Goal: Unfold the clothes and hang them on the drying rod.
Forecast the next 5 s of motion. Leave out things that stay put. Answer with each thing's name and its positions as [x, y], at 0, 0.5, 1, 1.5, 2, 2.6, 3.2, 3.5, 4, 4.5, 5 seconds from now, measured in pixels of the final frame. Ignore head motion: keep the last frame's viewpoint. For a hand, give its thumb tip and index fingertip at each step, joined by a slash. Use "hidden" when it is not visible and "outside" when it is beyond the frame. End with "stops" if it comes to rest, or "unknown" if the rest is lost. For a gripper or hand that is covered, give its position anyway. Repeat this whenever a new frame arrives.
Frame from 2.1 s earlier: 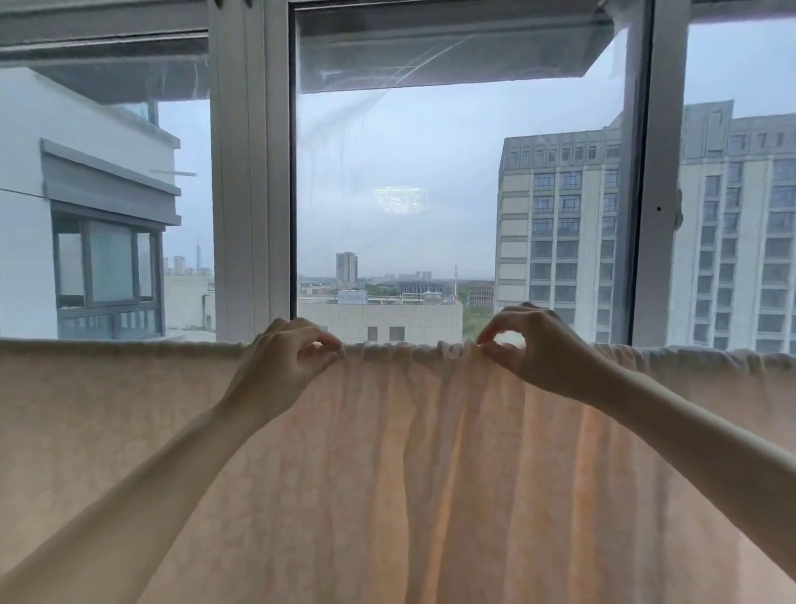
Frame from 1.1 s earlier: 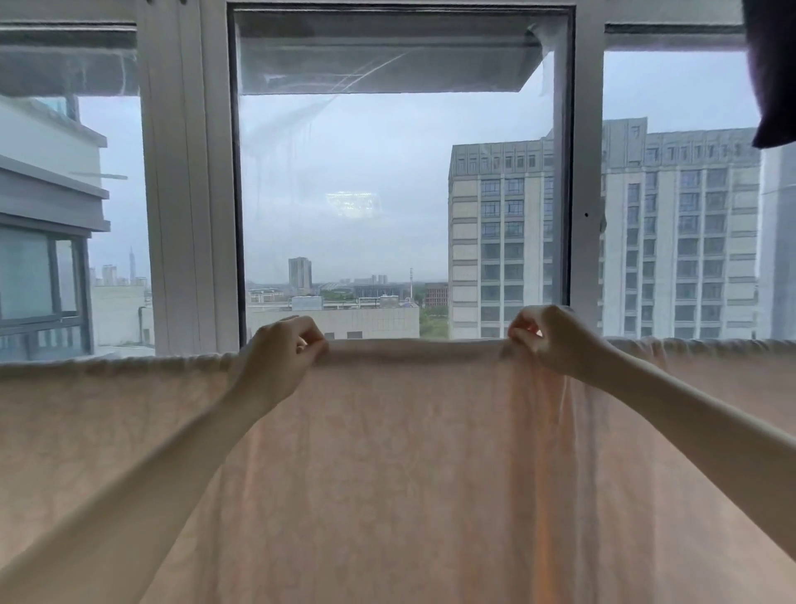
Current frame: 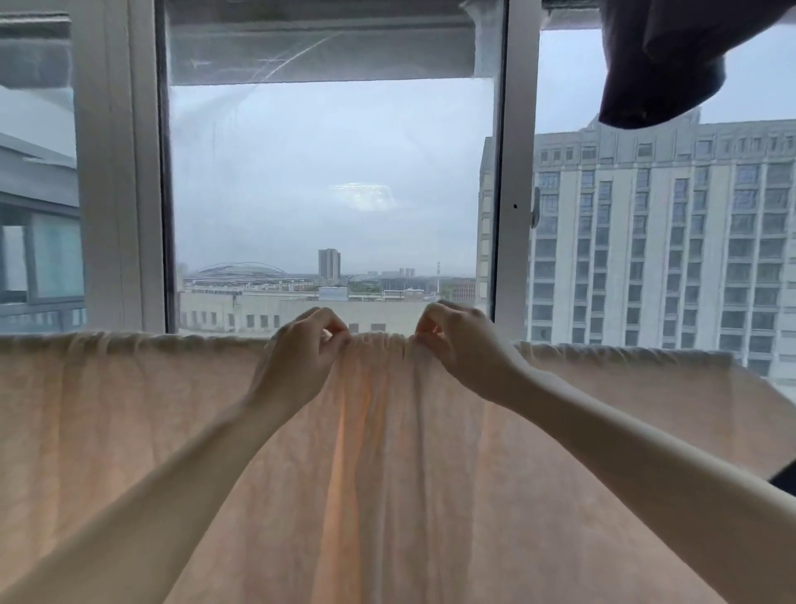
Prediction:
peach patterned sheet with dark trim: [392, 471] [392, 473] [408, 467] [437, 465] [541, 487] [618, 506] [594, 500] [612, 510] [590, 507] [540, 501] [405, 487]
left hand: [347, 332]/[345, 337] [357, 335]/[358, 331] [338, 330]/[341, 336] [484, 343]/[482, 337] [568, 342]/[571, 349] [628, 343]/[637, 350] [661, 330]/[661, 336] [675, 343]/[680, 349] [676, 332]/[678, 337] [594, 344]/[596, 348] [382, 343]/[387, 343]
right hand: [417, 330]/[418, 331] [536, 334]/[520, 326] [612, 330]/[612, 337] [660, 354]/[656, 325] [739, 354]/[738, 361] outside/[771, 391] outside/[774, 361] [761, 390]/[740, 378] [749, 356]/[739, 356] [666, 351]/[652, 352] [473, 345]/[475, 349]

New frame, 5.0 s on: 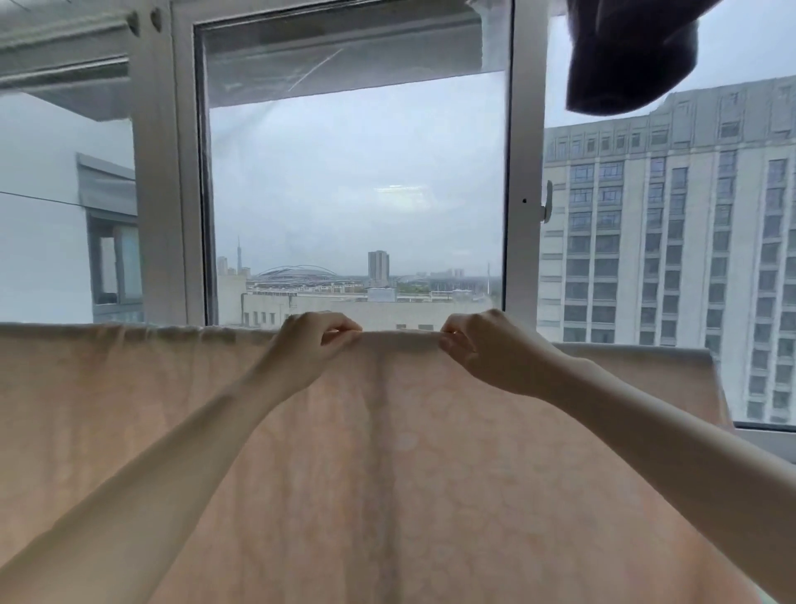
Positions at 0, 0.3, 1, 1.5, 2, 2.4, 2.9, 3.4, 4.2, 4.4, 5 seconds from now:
peach patterned sheet with dark trim: [367, 467] [287, 453] [258, 440] [245, 437] [198, 428] [127, 430] [65, 433] [85, 430] [87, 421] [93, 419] [95, 420]
left hand: [356, 334]/[362, 334] [265, 338]/[272, 328] [235, 304]/[237, 308] [197, 317]/[199, 320] [149, 319]/[160, 328] [106, 323]/[119, 324] [60, 327]/[60, 327] [52, 316]/[55, 319] [87, 325]/[89, 324] [75, 318]/[74, 322] [85, 325]/[93, 324]
right hand: [437, 336]/[445, 341] [330, 336]/[342, 331] [347, 309]/[351, 312] [292, 318]/[300, 322] [236, 320]/[267, 340] [158, 333]/[179, 330] [126, 320]/[130, 322] [221, 318]/[214, 329] [159, 320]/[170, 321] [188, 330]/[185, 330] [136, 314]/[144, 323]

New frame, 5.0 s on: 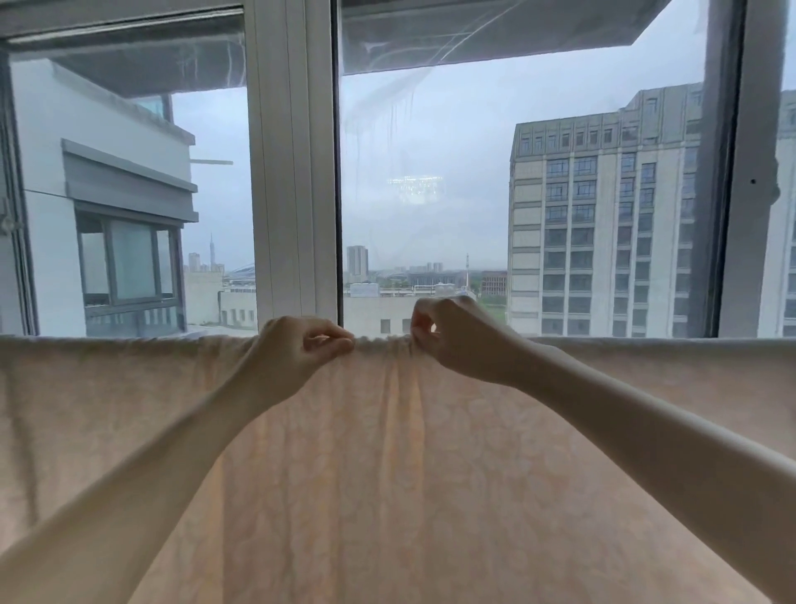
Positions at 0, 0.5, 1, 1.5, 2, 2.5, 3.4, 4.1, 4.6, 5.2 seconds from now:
peach patterned sheet with dark trim: [398, 471] [316, 465] [140, 471] [62, 482] [78, 464] [41, 469] outside outside outside outside
left hand: [351, 340]/[354, 338] [246, 334]/[254, 334] [124, 339]/[125, 340] [33, 345]/[48, 341] outside outside outside outside outside outside
right hand: [415, 324]/[418, 335] [313, 340]/[326, 336] [190, 337]/[206, 337] [118, 339]/[135, 334] [103, 306]/[108, 308] [1, 337]/[31, 330] outside outside outside outside

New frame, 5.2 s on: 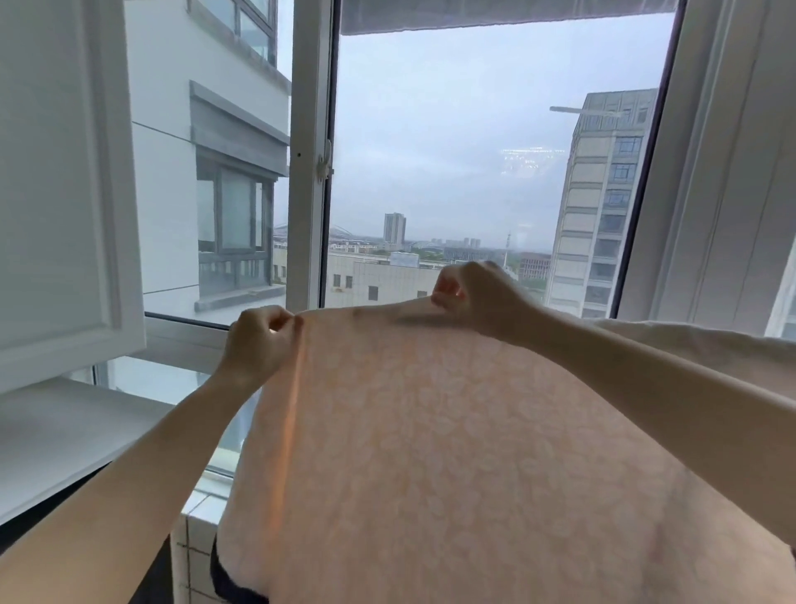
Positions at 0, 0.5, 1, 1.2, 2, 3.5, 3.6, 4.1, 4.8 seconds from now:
peach patterned sheet with dark trim: [491, 461] [576, 485] [694, 506] [763, 520] outside outside outside outside outside
left hand: [296, 316]/[298, 324] [440, 316]/[440, 310] [535, 306]/[518, 343] [658, 320]/[633, 334] [777, 313]/[776, 322] outside outside outside outside
right hand: [433, 295]/[438, 298] [496, 320]/[497, 323] [694, 322]/[719, 354] outside outside outside outside outside outside

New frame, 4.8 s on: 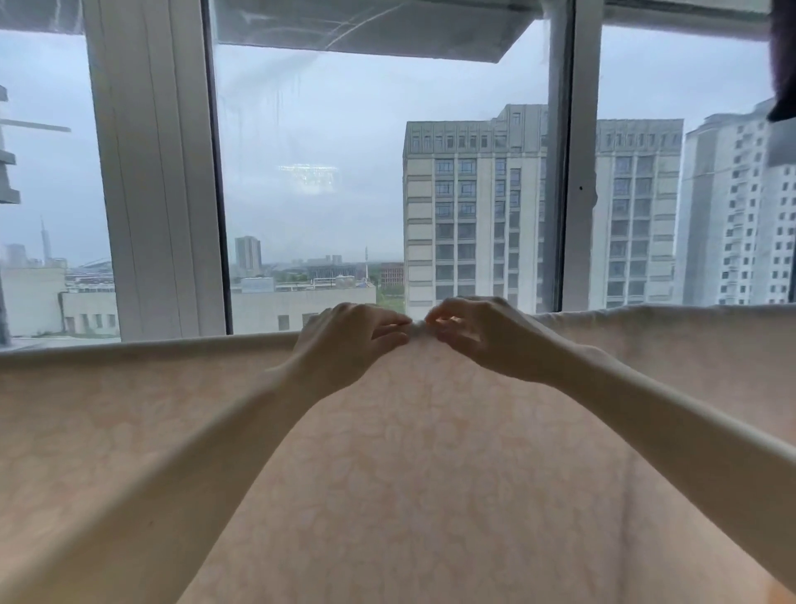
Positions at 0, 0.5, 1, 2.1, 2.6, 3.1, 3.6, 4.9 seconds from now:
peach patterned sheet with dark trim: [398, 463] [502, 444] [661, 420] [665, 412] [708, 411] outside outside outside
left hand: [411, 329]/[411, 315] [509, 334]/[500, 315] [642, 320]/[613, 309] [697, 301]/[665, 301] [738, 311]/[719, 301] outside/[791, 301] [780, 286]/[788, 288] [778, 305]/[766, 302]
right hand: [436, 334]/[425, 318] [563, 331]/[551, 318] [702, 320]/[677, 297] [713, 301]/[699, 296] [763, 305]/[750, 312] outside outside outside/[795, 308]

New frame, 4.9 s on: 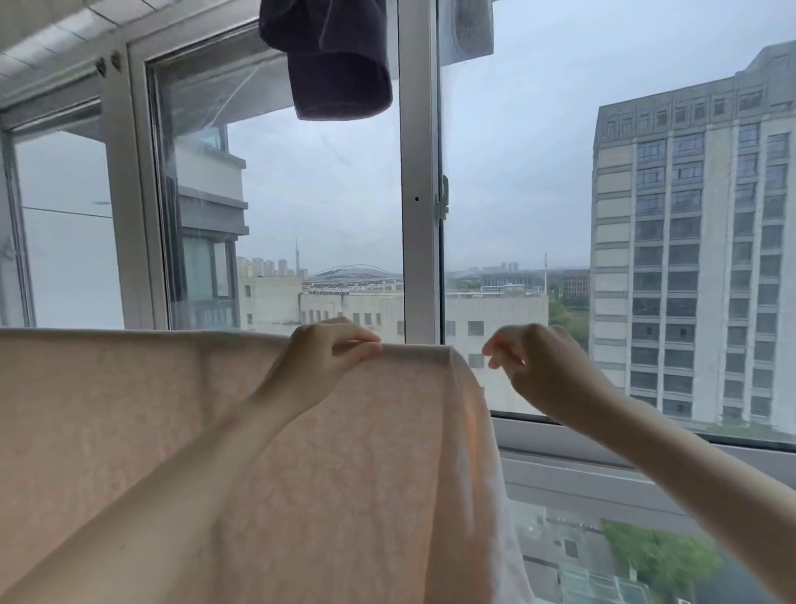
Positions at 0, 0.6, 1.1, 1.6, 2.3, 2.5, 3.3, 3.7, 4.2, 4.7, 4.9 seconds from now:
peach patterned sheet with dark trim: [286, 473] [209, 470] [119, 449] [74, 432] outside outside outside outside outside outside outside
left hand: [377, 346]/[381, 342] [262, 340]/[272, 336] [139, 339]/[155, 326] [79, 329]/[99, 329] outside/[10, 326] outside outside outside outside outside outside
right hand: [500, 346]/[481, 356] [315, 342]/[327, 342] [156, 341]/[177, 326] [114, 336]/[123, 331] [26, 329]/[37, 329] outside/[8, 327] outside outside outside outside outside

